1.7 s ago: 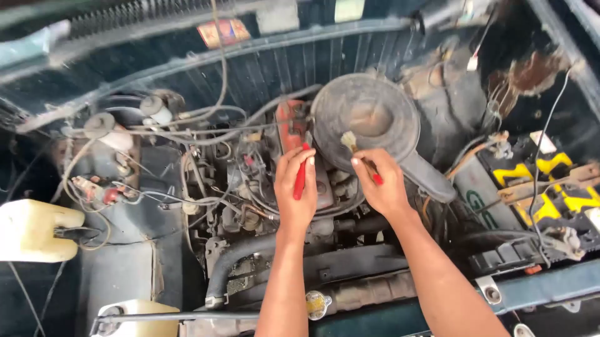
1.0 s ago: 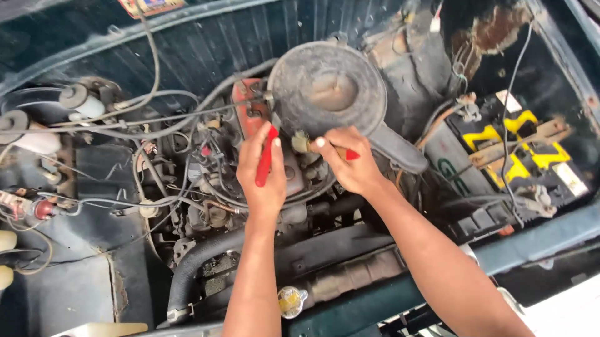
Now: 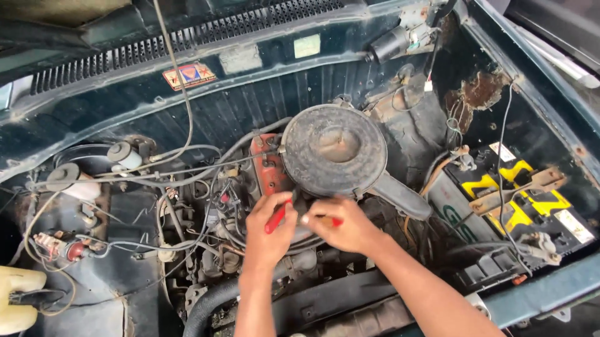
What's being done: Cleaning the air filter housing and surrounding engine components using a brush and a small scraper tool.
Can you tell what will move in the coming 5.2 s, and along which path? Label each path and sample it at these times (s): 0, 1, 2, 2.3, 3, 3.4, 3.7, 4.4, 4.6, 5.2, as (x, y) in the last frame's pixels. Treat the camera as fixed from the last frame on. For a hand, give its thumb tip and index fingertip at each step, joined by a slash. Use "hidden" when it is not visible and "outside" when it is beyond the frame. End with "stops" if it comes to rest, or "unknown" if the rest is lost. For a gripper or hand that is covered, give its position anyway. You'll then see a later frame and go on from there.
red-handled flat brush with dark bristles: (279, 214) (263, 244) (238, 233) (230, 236) (261, 242) (259, 242) (263, 236) stops
red-handled round brush with pale bristles: (321, 218) (302, 236) (309, 234) (307, 236) (308, 226) (307, 227) (312, 230) (308, 223) (310, 214) (312, 225)
left hand: (288, 206)/(291, 195) (274, 245)/(278, 239) (248, 219)/(258, 211) (239, 217)/(249, 212) (270, 237)/(280, 232) (271, 239)/(274, 231) (273, 231)/(274, 218) (274, 232)/(279, 223) (275, 230)/(281, 221) (274, 235)/(281, 226)
right hand: (306, 216)/(312, 226) (296, 234)/(305, 241) (304, 237)/(303, 239) (303, 237)/(303, 241) (302, 226)/(301, 229) (309, 235)/(302, 230) (311, 234)/(310, 230) (309, 223)/(312, 230) (310, 216)/(310, 221) (320, 227)/(311, 228)

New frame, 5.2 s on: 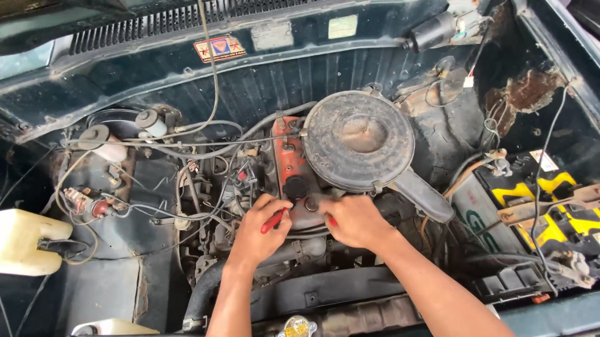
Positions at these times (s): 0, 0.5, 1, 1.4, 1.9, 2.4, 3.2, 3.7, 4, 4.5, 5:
red-handled flat brush with dark bristles: (277, 218) (275, 217) (276, 213) (279, 212) (279, 212) (278, 206) (278, 207) (296, 192) (268, 184) (273, 192) (278, 192)
red-handled round brush with pale bristles: (324, 213) (325, 196) (317, 214) (318, 212) (334, 203) (325, 198) (353, 188) (356, 169) (330, 187) (319, 202) (385, 174)
left hand: (285, 217)/(292, 209) (284, 214)/(292, 205) (283, 211)/(288, 196) (290, 208)/(293, 203) (292, 208)/(296, 212) (288, 200)/(295, 196) (289, 195)/(297, 184) (305, 178)/(313, 170) (278, 172)/(286, 167) (282, 186)/(287, 184) (286, 183)/(292, 179)
right hand: (332, 216)/(323, 215) (321, 202)/(316, 193) (312, 219)/(305, 213) (313, 218)/(306, 211) (334, 206)/(341, 212) (327, 204)/(317, 206) (346, 177)/(345, 191) (350, 170)/(345, 170) (329, 190)/(321, 196) (313, 207)/(309, 202) (386, 172)/(380, 175)

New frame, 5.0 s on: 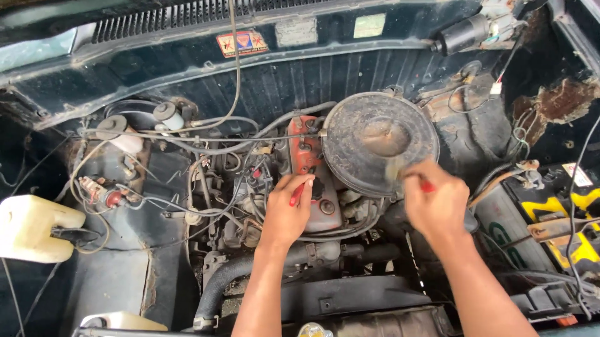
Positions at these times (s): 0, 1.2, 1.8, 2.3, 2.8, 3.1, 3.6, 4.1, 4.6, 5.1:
red-handled flat brush with dark bristles: (298, 192) (315, 199) (311, 198) (302, 192) (304, 192) (305, 193) (308, 192) (308, 192) (257, 182) (265, 204)
red-handled round brush with pale bristles: (412, 179) (391, 152) (393, 152) (360, 184) (373, 172) (370, 173) (366, 174) (362, 196) (357, 196) (348, 201)
left hand: (307, 183)/(313, 179) (324, 188)/(329, 184) (321, 187)/(326, 182) (314, 181)/(320, 178) (316, 181)/(322, 177) (315, 179)/(323, 175) (320, 182)/(325, 178) (320, 182)/(327, 177) (257, 179)/(269, 175) (273, 196)/(283, 205)
right hand: (413, 177)/(407, 180) (391, 159)/(389, 149) (391, 158)/(388, 150) (364, 180)/(352, 193) (373, 176)/(364, 173) (371, 178)/(360, 173) (368, 179)/(359, 173) (362, 188)/(358, 203) (356, 195)/(348, 196) (347, 202)/(339, 201)

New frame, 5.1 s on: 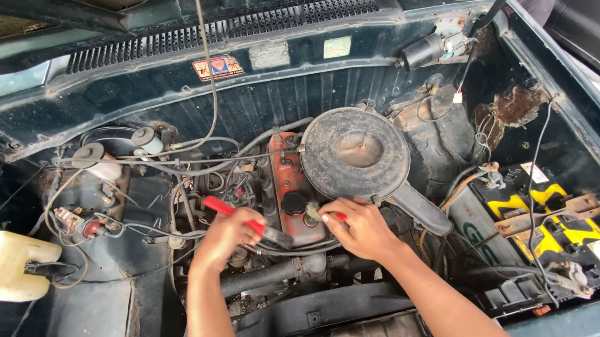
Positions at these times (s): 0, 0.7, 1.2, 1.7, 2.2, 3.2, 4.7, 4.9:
red-handled flat brush with dark bristles: (247, 222) (270, 206) (306, 207) (311, 209) (298, 208) (311, 206) (295, 206) (297, 206)
red-handled round brush with pale bristles: (327, 213) (341, 194) (353, 200) (357, 192) (361, 189) (364, 187) (374, 185) (361, 187)
left hand: (255, 214)/(265, 222) (287, 205)/(290, 202) (314, 199)/(320, 183) (318, 201)/(325, 189) (308, 199)/(316, 190) (318, 203)/(318, 183) (304, 197)/(308, 185) (306, 197)/(311, 184)
right hand: (326, 214)/(319, 214) (340, 199)/(333, 199) (355, 197)/(353, 204) (356, 189)/(351, 193) (366, 190)/(357, 191) (360, 193)/(360, 193) (377, 185)/(380, 202) (366, 191)/(355, 196)

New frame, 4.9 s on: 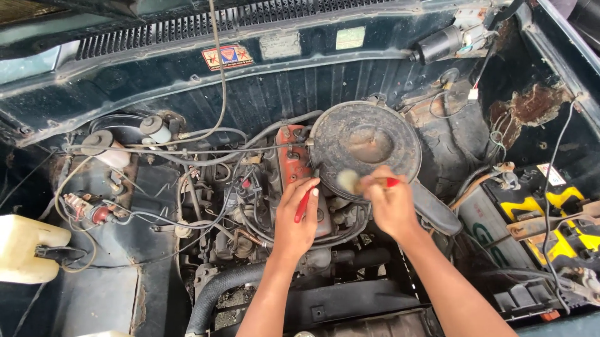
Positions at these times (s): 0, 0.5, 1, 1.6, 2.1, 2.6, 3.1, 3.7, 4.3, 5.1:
red-handled flat brush with dark bristles: (305, 199) (303, 198) (303, 200) (304, 201) (305, 199) (304, 199) (306, 200) (306, 201) (303, 200) (286, 194)
red-handled round brush with pale bristles: (369, 182) (379, 184) (385, 184) (395, 181) (391, 179) (369, 178) (353, 181) (373, 179) (388, 181) (328, 218)
left hand: (313, 190)/(319, 178) (313, 189)/(319, 178) (313, 190)/(318, 178) (313, 192)/(318, 180) (313, 192)/(318, 180) (312, 192)/(318, 180) (314, 192)/(320, 179) (315, 192)/(320, 180) (311, 191)/(317, 180) (293, 186)/(297, 177)
right hand: (375, 186)/(363, 191) (384, 182)/(376, 194) (388, 183)/(378, 188) (399, 180)/(391, 184) (394, 175)/(387, 180) (373, 176)/(365, 179) (353, 187)/(347, 183) (379, 180)/(373, 190) (386, 181)/(393, 195) (325, 222)/(324, 220)

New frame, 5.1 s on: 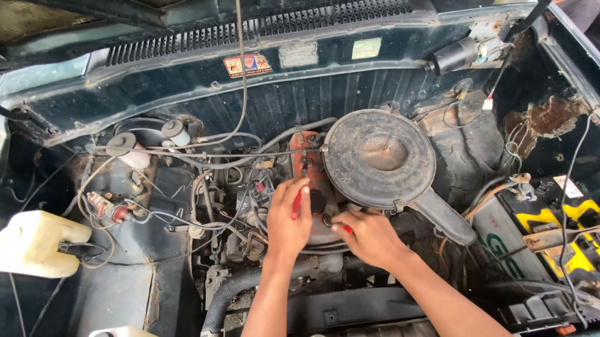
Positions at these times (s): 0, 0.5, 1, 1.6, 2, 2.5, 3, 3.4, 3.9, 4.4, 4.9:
red-handled flat brush with dark bristles: (298, 198) (283, 200) (278, 194) (281, 192) (276, 191) (274, 192) (272, 191) (272, 189) (277, 193) (279, 193) (284, 196)
red-handled round brush with pale bristles: (338, 223) (337, 220) (326, 206) (303, 174) (303, 170) (309, 164) (304, 153) (305, 164) (323, 190) (325, 196) (338, 222)
left hand: (305, 190)/(309, 181) (288, 191)/(290, 185) (282, 184)/(286, 176) (287, 182)/(291, 176) (281, 181)/(284, 175) (278, 182)/(281, 176) (275, 182)/(278, 176) (274, 180)/(278, 175) (281, 185)/(284, 181) (283, 185)/(285, 180) (289, 187)/(291, 182)
right hand: (336, 227)/(334, 225) (333, 226)/(326, 222) (327, 223)/(323, 203) (306, 181)/(304, 169) (301, 178)/(307, 177) (303, 168)/(313, 171) (299, 155)/(314, 163) (306, 177)/(318, 183) (327, 195)/(325, 210) (326, 201)/(326, 213) (337, 231)/(333, 235)

